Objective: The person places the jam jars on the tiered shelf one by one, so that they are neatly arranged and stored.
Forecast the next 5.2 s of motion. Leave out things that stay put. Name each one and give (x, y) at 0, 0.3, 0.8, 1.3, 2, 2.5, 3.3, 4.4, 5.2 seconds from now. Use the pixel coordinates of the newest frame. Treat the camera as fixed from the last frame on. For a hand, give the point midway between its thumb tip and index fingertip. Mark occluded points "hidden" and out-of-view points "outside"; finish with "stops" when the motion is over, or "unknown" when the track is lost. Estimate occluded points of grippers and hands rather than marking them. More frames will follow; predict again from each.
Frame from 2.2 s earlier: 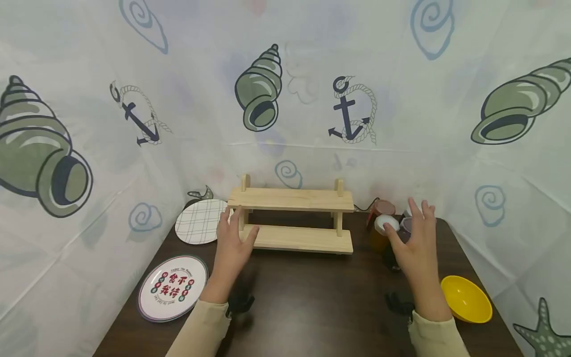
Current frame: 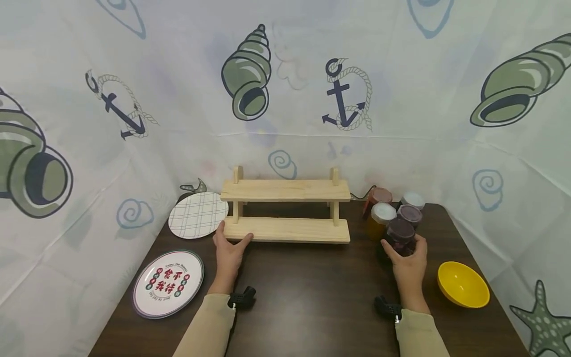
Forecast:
dark red jam jar with faceted dark lid: (399, 237) (404, 237) (391, 229) (343, 212) (276, 184) (265, 180) (259, 177) (250, 175) (249, 175)
right hand: (387, 236) (391, 234) (378, 229) (333, 210) (268, 183) (257, 178) (256, 182) (249, 186) (251, 184)

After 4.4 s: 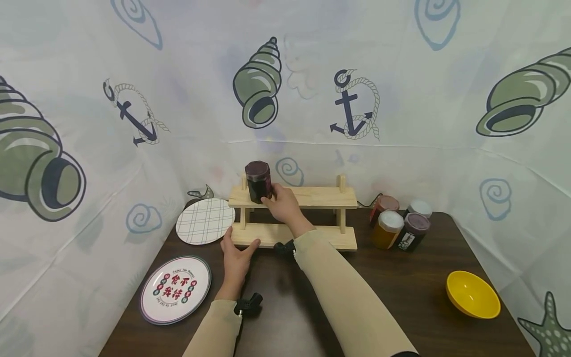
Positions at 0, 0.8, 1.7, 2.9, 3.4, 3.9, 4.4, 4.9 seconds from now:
right hand: (257, 192) (259, 190) (350, 195) (410, 219) (405, 223) stops

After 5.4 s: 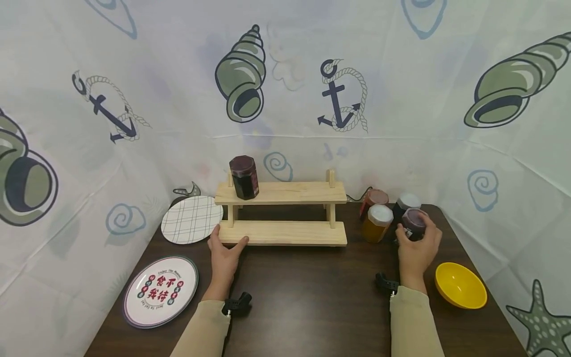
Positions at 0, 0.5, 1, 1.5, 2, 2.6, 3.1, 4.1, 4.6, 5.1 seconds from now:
purple jam jar with black-and-white label: (410, 225) (423, 224) (425, 215) (397, 207) (348, 201) (302, 183) (297, 183) (290, 178) (285, 176) (283, 177)
right hand: (402, 217) (414, 215) (416, 207) (387, 199) (338, 195) (293, 175) (288, 176) (282, 182) (279, 183) (277, 183)

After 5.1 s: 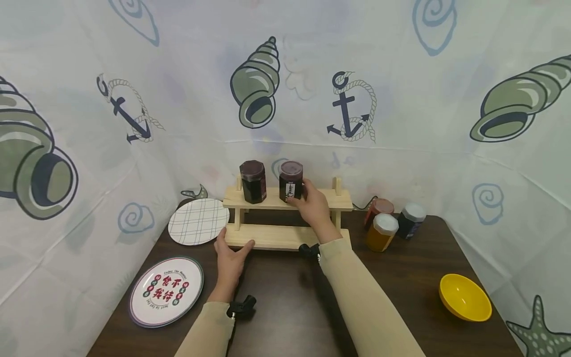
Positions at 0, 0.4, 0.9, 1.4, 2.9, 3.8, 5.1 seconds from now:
right hand: (285, 188) (288, 189) (316, 192) (366, 205) (379, 227) (377, 227) (375, 219)

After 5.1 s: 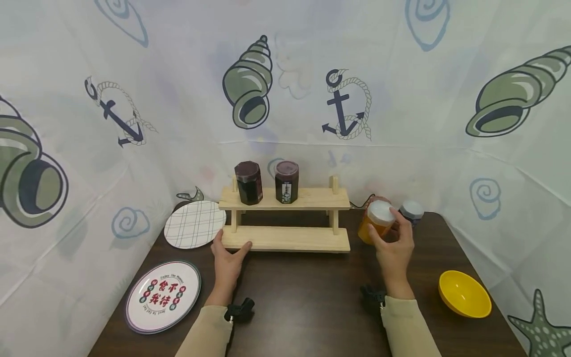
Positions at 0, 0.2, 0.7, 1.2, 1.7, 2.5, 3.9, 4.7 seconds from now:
orange jam jar with white lid: (376, 223) (368, 218) (346, 207) (331, 200) (324, 193) (323, 184) stops
right hand: (372, 218) (364, 212) (341, 200) (325, 194) (318, 185) (316, 179) (337, 182) (405, 199)

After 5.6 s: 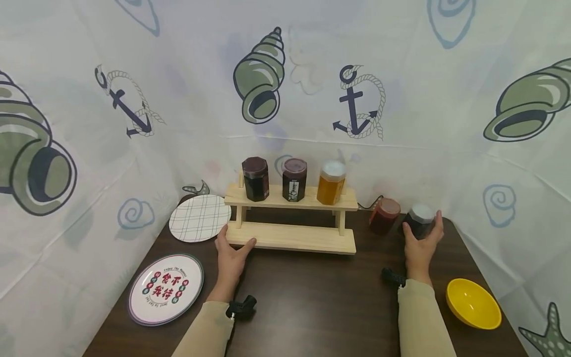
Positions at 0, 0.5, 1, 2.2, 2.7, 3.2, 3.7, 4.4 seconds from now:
dark blue jam jar with white lid: (417, 222) (416, 222) (416, 222) (420, 230) (417, 218) (387, 209) (338, 219) (300, 227)
right hand: (413, 217) (411, 217) (409, 216) (415, 221) (410, 210) (382, 204) (333, 214) (291, 224)

